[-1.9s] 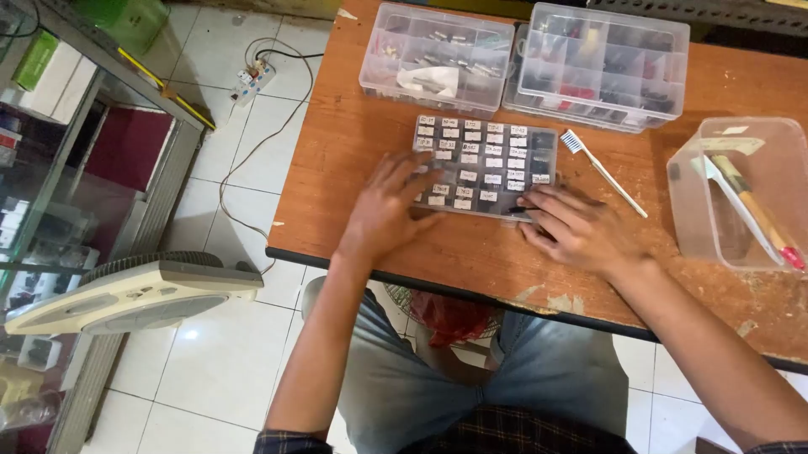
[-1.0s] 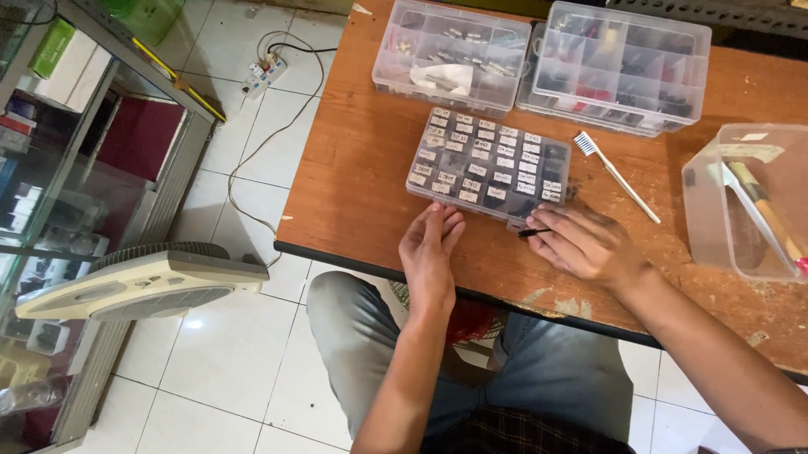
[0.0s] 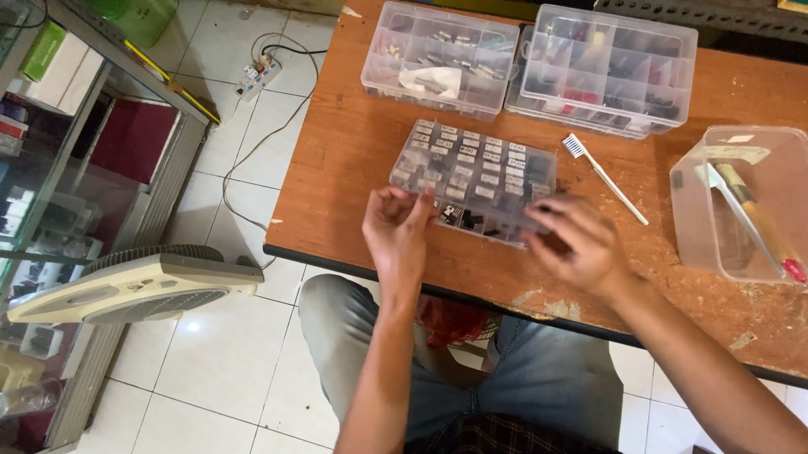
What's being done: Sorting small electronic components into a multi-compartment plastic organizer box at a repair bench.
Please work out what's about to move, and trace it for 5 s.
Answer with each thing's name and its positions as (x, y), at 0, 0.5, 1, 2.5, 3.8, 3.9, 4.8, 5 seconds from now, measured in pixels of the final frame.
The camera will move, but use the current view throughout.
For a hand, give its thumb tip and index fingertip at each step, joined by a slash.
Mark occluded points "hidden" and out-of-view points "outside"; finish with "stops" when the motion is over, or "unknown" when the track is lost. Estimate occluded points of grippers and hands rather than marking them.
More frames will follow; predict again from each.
clear compartment organizer box with labeled lid: (473, 185) (470, 184) (452, 210) (411, 172) stops
thin black brush: (540, 209) (625, 93) (578, 82) (521, 192) (561, 151) (561, 148) (577, 148) (568, 150)
small clear zip bag of tiny components: hidden hidden hidden hidden (527, 193) (531, 189) (566, 162) (551, 158)
left hand: (429, 189)/(411, 198) (393, 221)/(395, 192) (372, 268)/(384, 224) (439, 206)/(454, 195) (511, 200)/(522, 189) (511, 193)/(524, 183) (559, 177)/(560, 168) (542, 173)/(547, 163)
right hand: (527, 231)/(527, 217) (587, 114)/(587, 106) (538, 109)/(543, 94) (513, 235)/(511, 225) (545, 194)/(547, 174) (541, 193)/(547, 171) (546, 176)/(553, 174) (532, 179)/(540, 176)

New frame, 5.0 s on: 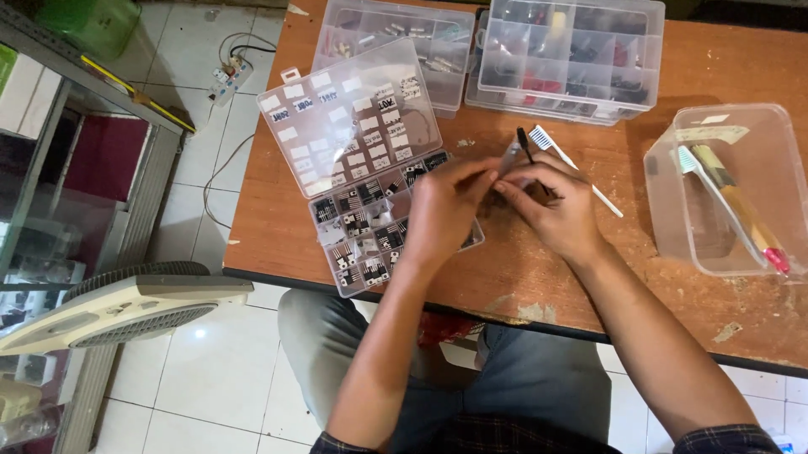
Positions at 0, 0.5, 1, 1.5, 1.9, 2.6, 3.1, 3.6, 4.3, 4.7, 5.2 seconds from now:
thin black brush: (526, 149) (516, 159) (520, 148) (518, 150) (510, 161) hidden hidden hidden hidden (688, 141) (799, 162)
small clear zip bag of tiny components: (509, 159) (493, 183) (498, 184) (497, 185) (494, 193) (464, 163) (418, 186) (420, 191) (432, 185) (540, 188) (697, 174)
small clear zip bag of black chips: hidden hidden (465, 238) (466, 229) (475, 215) (460, 188) (420, 203) (422, 206) (435, 207) (536, 215) (696, 200)
tiny black electronic component: hidden hidden hidden hidden hidden hidden hidden hidden (478, 235) (650, 198) (701, 212)
left hand: (501, 175)/(505, 165) (497, 182)/(480, 171) (461, 229)/(461, 224) (460, 218)/(465, 213) (470, 204)/(472, 190) (454, 168)/(455, 160) (406, 179)/(404, 175) (409, 181)/(406, 179) (421, 185)/(419, 182) (529, 201)/(526, 192) (697, 179)/(701, 152)
right hand: (492, 182)/(500, 179) (488, 195)/(490, 186) (505, 189)/(506, 188) (502, 192)/(503, 190) (495, 192)/(493, 183) (488, 214)/(486, 193) (470, 256)/(462, 244) (481, 257)/(460, 237) (486, 245)/(473, 237) (652, 217)/(656, 197) (761, 222)/(763, 194)

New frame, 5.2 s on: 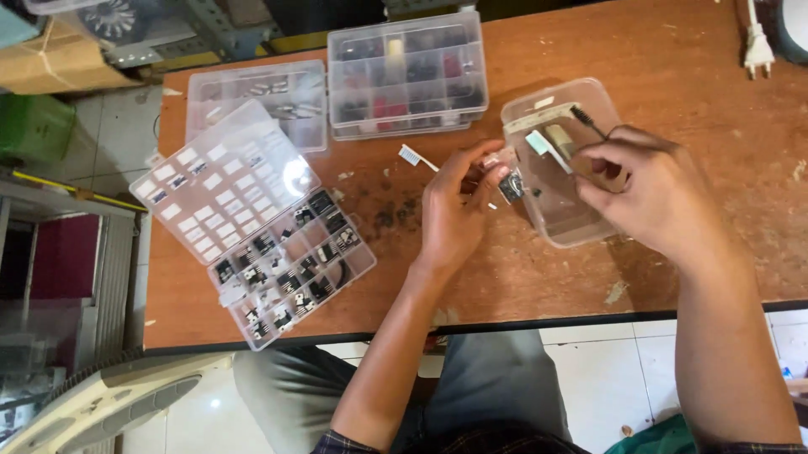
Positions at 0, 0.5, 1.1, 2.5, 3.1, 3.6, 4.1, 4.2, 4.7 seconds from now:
thin black brush: (593, 127) (623, 135) (517, 128) (548, 141) (568, 141) (544, 163) (538, 166) (532, 168) (540, 155)
small clear zip bag of tiny components: (502, 164) (486, 160) (494, 185) (537, 172) (550, 169) (536, 181) (520, 177) (518, 175) (522, 188)
small clear zip bag of black chips: (510, 187) (490, 178) (493, 208) hidden hidden hidden hidden hidden hidden
left hand: (501, 169)/(500, 143) (483, 165)/(483, 144) (488, 195)/(491, 166) (540, 181)/(536, 181) (545, 180)/(548, 167) (532, 186)/(529, 186) (517, 193)/(511, 191) (514, 193)/(509, 187) (520, 200)/(509, 188)
right hand: (583, 187)/(579, 162) (617, 201)/(608, 168) (503, 192)/(486, 173) (540, 184)/(538, 168) (551, 194)/(555, 168) (535, 190)/(536, 192) (531, 191)/(526, 192) (525, 190)/(522, 189) (526, 188)/(531, 189)

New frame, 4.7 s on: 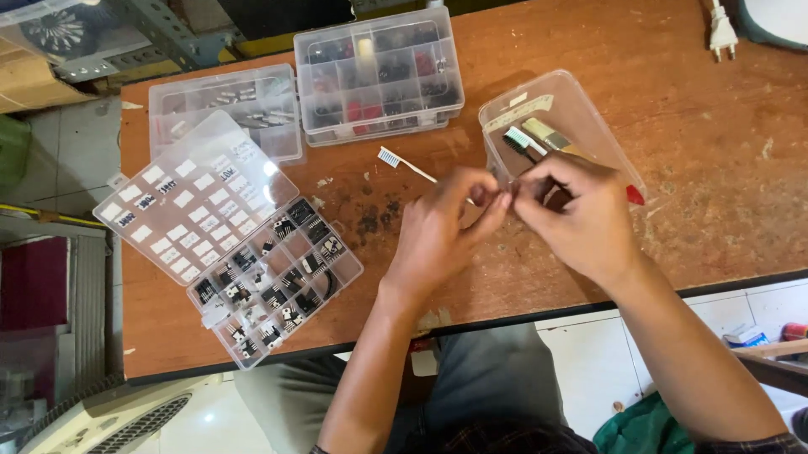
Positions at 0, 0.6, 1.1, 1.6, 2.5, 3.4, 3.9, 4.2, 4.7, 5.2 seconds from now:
thin black brush: (525, 155) (468, 185) (448, 169) (604, 130) (579, 145) (565, 153) (563, 156) (568, 149) (597, 135) (595, 140)
white toothbrush with blue bristles: (425, 174) (425, 174) (431, 184) (584, 161) (546, 148) stops
small clear zip bag of tiny components: (509, 189) (428, 223) (395, 241) (455, 225) (548, 178) (551, 181) (553, 182) (554, 179) (563, 172) (560, 165)
left hand: (508, 202)/(496, 190) (414, 234)/(410, 224) (375, 257)/(373, 251) (435, 238)/(437, 235) (532, 184)/(548, 168) (544, 187)/(552, 170) (543, 185)/(548, 162) (546, 187)/(544, 152) (545, 185)/(548, 171) (537, 180)/(540, 164)
right hand: (513, 189)/(518, 190) (469, 235)/(464, 223) (450, 209)/(441, 198) (599, 177)/(587, 159) (559, 186)/(550, 165) (569, 190)/(558, 178) (569, 192)/(561, 189) (574, 190)/(561, 178) (582, 179)/(577, 162) (580, 184)/(578, 165)

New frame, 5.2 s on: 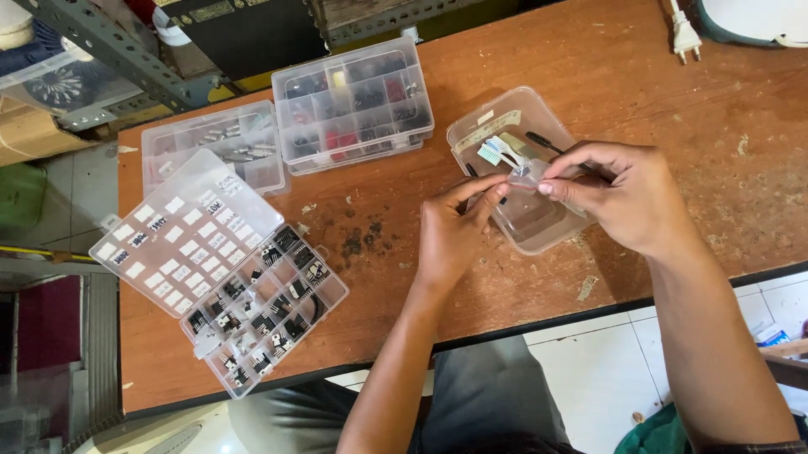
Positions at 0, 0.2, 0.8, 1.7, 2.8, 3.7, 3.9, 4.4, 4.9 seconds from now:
thin black brush: (555, 150) (552, 151) (561, 144) (501, 180) (473, 166) (467, 198) (463, 202) (474, 197) (535, 167)
small clear zip bag of tiny components: (528, 177) (525, 178) (532, 171) (486, 205) (437, 252) stops
small clear zip bag of black chips: hidden hidden hidden hidden (426, 191) (439, 222) (442, 230) (454, 239) (502, 201)
left hand: (504, 193)/(506, 177) (509, 188)/(511, 171) (514, 190)/(516, 167) (427, 196)/(443, 159) (438, 189)/(418, 172) (451, 237)/(414, 209) (445, 240)/(415, 223) (451, 256)/(440, 234) (515, 221)/(505, 179)
right hand: (546, 194)/(542, 176) (540, 190)/(541, 177) (545, 182)/(547, 169) (502, 216)/(496, 203) (460, 207)/(460, 197) (452, 237)/(447, 224) (452, 243)/(451, 236) (471, 236)/(470, 233) (530, 199)/(533, 188)

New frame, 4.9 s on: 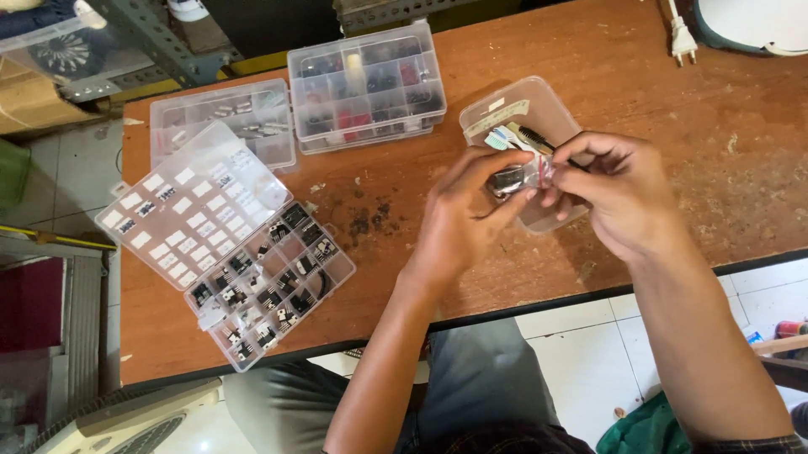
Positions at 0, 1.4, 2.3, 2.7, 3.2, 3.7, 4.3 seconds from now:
thin black brush: (549, 148) (557, 142) (564, 137) (570, 136) (568, 134) (593, 134) (589, 128)
small clear zip bag of black chips: (518, 178) (535, 161) (540, 158) (544, 156) (546, 166) (555, 160) (552, 152)
left hand: (532, 195)/(525, 154) (544, 175)/(537, 136) (511, 174)/(532, 145) (527, 175)/(532, 142) (532, 166)/(541, 150) (533, 176)/(531, 148) (557, 175)/(535, 144)
right hand: (543, 179)/(546, 168) (542, 182)/(540, 162) (557, 169)/(551, 154) (559, 166)/(556, 156) (552, 163)/(552, 159) (564, 165)/(571, 143) (562, 154)/(568, 146)

